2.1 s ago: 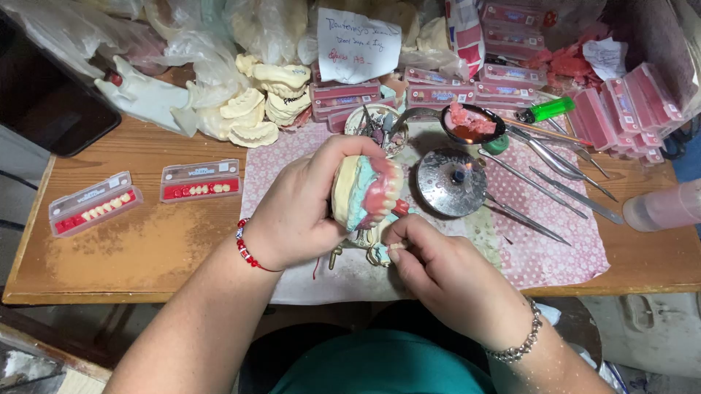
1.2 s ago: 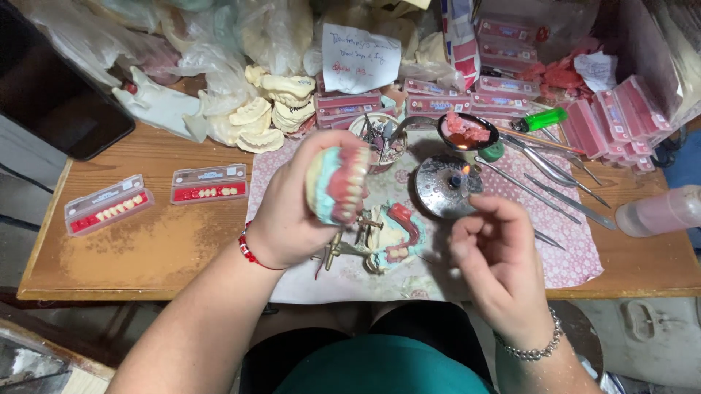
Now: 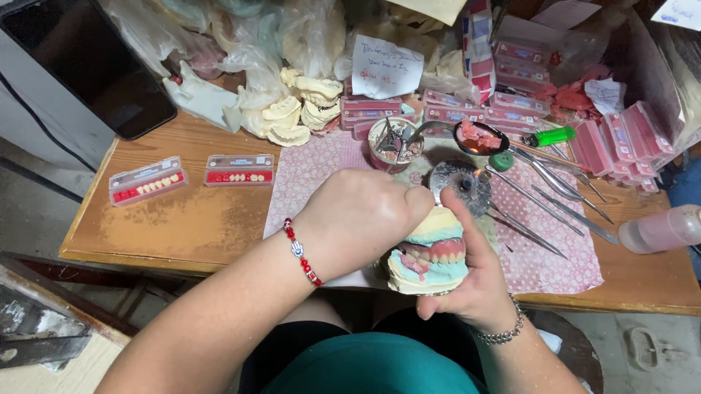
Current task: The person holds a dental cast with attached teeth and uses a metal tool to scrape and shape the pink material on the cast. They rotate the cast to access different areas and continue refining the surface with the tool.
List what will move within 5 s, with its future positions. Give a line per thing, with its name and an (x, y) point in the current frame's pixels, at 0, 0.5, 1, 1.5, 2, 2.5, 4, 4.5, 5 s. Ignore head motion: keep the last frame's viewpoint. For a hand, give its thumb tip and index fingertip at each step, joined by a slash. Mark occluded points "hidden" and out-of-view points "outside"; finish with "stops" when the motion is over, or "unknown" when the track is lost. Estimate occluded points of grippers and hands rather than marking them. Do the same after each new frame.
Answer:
dental cast with teeth on metal articulator: (427, 251) (428, 251) (441, 244) (441, 244) (438, 248) (436, 251) (438, 251) (457, 252) (460, 238)
left hand: (406, 211)/(404, 208) (417, 214)/(411, 207) (410, 257)/(418, 250) (412, 256)/(421, 245) (411, 263)/(418, 250) (409, 260)/(414, 254) (417, 237)/(434, 219) (432, 316)/(449, 220) (429, 281)/(430, 230)
right hand: (429, 314)/(446, 195) (425, 313)/(443, 204) (431, 304)/(452, 197) (429, 305)/(451, 197) (421, 310)/(448, 204) (418, 314)/(445, 206) (426, 315)/(447, 205) (471, 310)/(464, 198) (478, 280)/(527, 201)

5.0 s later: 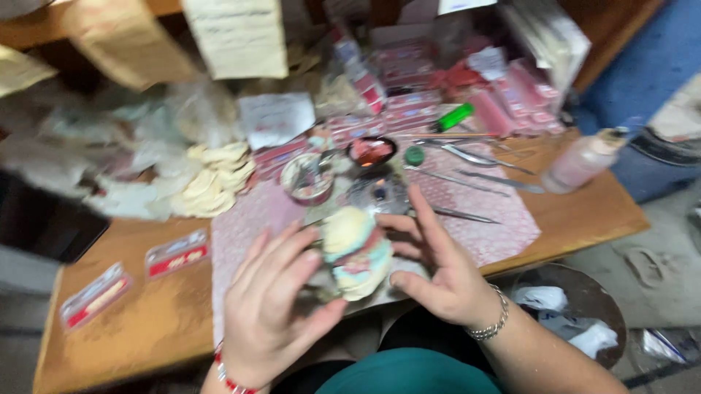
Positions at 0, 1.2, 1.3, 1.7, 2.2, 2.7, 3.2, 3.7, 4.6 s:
dental cast with teeth on metal articulator: (354, 253) (314, 234) (313, 234) (314, 236) (319, 241) (315, 236) (312, 234) (307, 230) (307, 230)
plastic bottle of pink liquid: (582, 161) (385, 270) (390, 265) (388, 269) (581, 175) (575, 172) stops
double-ended metal wax spatula: (462, 216) (462, 216) (462, 216) (462, 216) (462, 216) (462, 216) (458, 204) (442, 162) (444, 170)
left hand: (347, 300)/(314, 260) (318, 277)/(268, 265) (317, 277)/(269, 265) (318, 276)/(268, 266) (326, 283)/(265, 267) (323, 277)/(264, 260) (322, 275)/(263, 259) (318, 272)/(255, 254) (320, 267)/(261, 250)
right hand: (397, 280)/(417, 193) (375, 301)/(384, 245) (381, 294)/(391, 240) (377, 299)/(387, 246) (566, 188)/(599, 160) (481, 219)/(484, 217) (450, 239)/(457, 197) (446, 156)/(427, 154) (455, 167)/(436, 165)

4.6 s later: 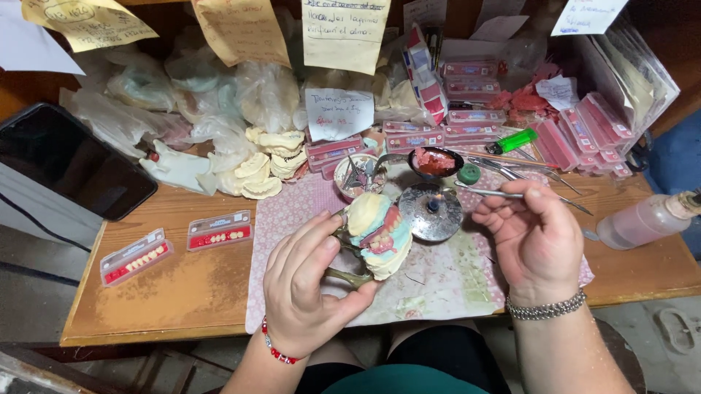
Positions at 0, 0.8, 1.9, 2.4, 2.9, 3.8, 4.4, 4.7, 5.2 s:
double-ended metal wax spatula: (515, 196) (465, 247) (463, 257) (502, 187) (503, 208) (434, 298) (444, 301) (439, 297) (464, 291)
left hand: (379, 274)/(332, 247) (373, 279)/(335, 248) (371, 281)/(333, 249) (370, 278)/(330, 249) (370, 283)/(331, 257) (364, 284)/(332, 265) (363, 284)/(331, 264) (365, 282)/(331, 262) (369, 284)/(331, 259)
right hand: (528, 194)/(507, 189) (492, 246)/(469, 244) (489, 266)/(470, 255) (522, 180)/(502, 179) (537, 208)/(513, 203) (460, 319)/(435, 301) (467, 317)/(443, 303) (462, 316)/(436, 300) (488, 307)/(462, 294)

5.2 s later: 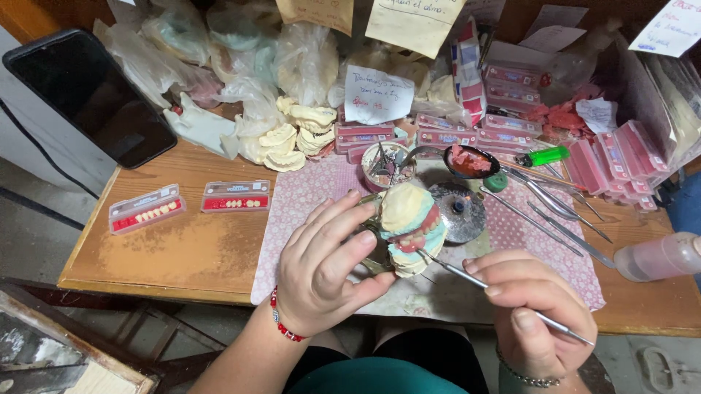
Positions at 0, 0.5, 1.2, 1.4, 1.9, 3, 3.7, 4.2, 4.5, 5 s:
dental cast with teeth on metal articulator: (411, 228) (410, 228) (408, 227) (409, 228) (410, 227) (430, 259) (453, 316) (457, 328) (450, 303) (398, 298)
double-ended metal wax spatula: (504, 297) (507, 285) (496, 299) (504, 291) (558, 236) (515, 238) (512, 257) (533, 270) (561, 274) (515, 287)
left hand: (395, 274)/(367, 241) (397, 272)/(366, 239) (396, 272)/(365, 238) (396, 272)/(365, 238) (395, 271)/(366, 238) (403, 312)/(374, 243) (405, 371)/(400, 312) (397, 367)/(406, 291) (425, 352)/(364, 308) (425, 328)/(342, 262)
right hand: (520, 317)/(490, 300) (524, 303)/(500, 285) (510, 318)/(481, 299) (521, 310)/(496, 294) (581, 251)/(559, 234) (457, 311)/(504, 259) (466, 361)/(515, 308) (452, 384)/(533, 323) (424, 367)/(535, 324) (369, 376)/(471, 317)

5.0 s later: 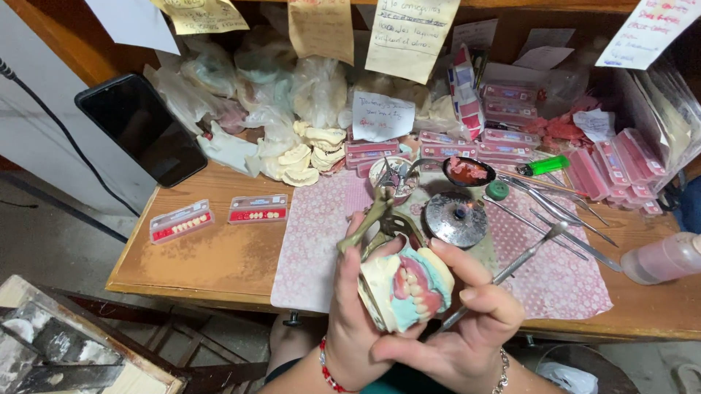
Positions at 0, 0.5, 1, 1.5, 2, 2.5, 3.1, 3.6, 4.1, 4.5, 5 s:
dental cast with teeth on metal articulator: (402, 286) (386, 268) (388, 243) (394, 251) (396, 256) (397, 255) (391, 252) (393, 253) (394, 253) stops
double-ended metal wax spatula: (506, 274) (531, 270) (535, 195) (534, 195) (491, 250) (490, 254) (529, 216) (529, 218) (530, 218) (494, 254) (491, 262)
left hand: (427, 313)/(351, 252) (408, 301)/(359, 224) (402, 274)/(367, 198) (410, 279)/(373, 212) (407, 279)/(382, 220) (411, 282)/(385, 220) (407, 279)/(372, 220) (408, 280)/(374, 219) (412, 282)/(378, 221) (411, 279)/(384, 225) (410, 278)/(385, 225)
right hand: (378, 359)/(467, 301) (505, 264)/(515, 251) (542, 195)/(525, 186) (550, 200)/(538, 190) (509, 253)/(495, 247) (505, 261)/(492, 253) (528, 209)/(518, 209) (529, 208)/(519, 209) (531, 209)/(520, 209) (507, 253)/(486, 250) (498, 264)/(482, 263)

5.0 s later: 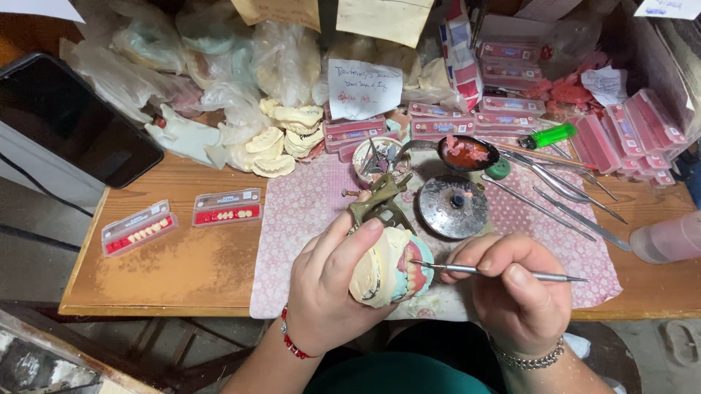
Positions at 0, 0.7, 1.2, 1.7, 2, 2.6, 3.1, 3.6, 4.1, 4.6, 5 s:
double-ended metal wax spatula: (498, 271) (493, 259) (511, 269) (516, 278) (513, 272) (503, 262) (542, 262) (541, 183) (494, 255) (488, 264) (488, 270)
left hand: (403, 283)/(370, 229) (403, 281)/(367, 227) (406, 278)/(373, 226) (408, 282)/(371, 225) (406, 285)/(375, 228) (406, 292)/(369, 227) (401, 285)/(362, 225) (400, 281)/(353, 222) stops
right hand: (507, 274)/(487, 271) (510, 255)/(485, 252) (509, 264)/(485, 260) (511, 274)/(488, 270) (508, 264)/(484, 260) (513, 257)/(489, 254) (561, 255)/(527, 253) (551, 171)/(523, 168) (516, 252)/(488, 245) (512, 263)/(482, 258) (510, 272)/(481, 265)

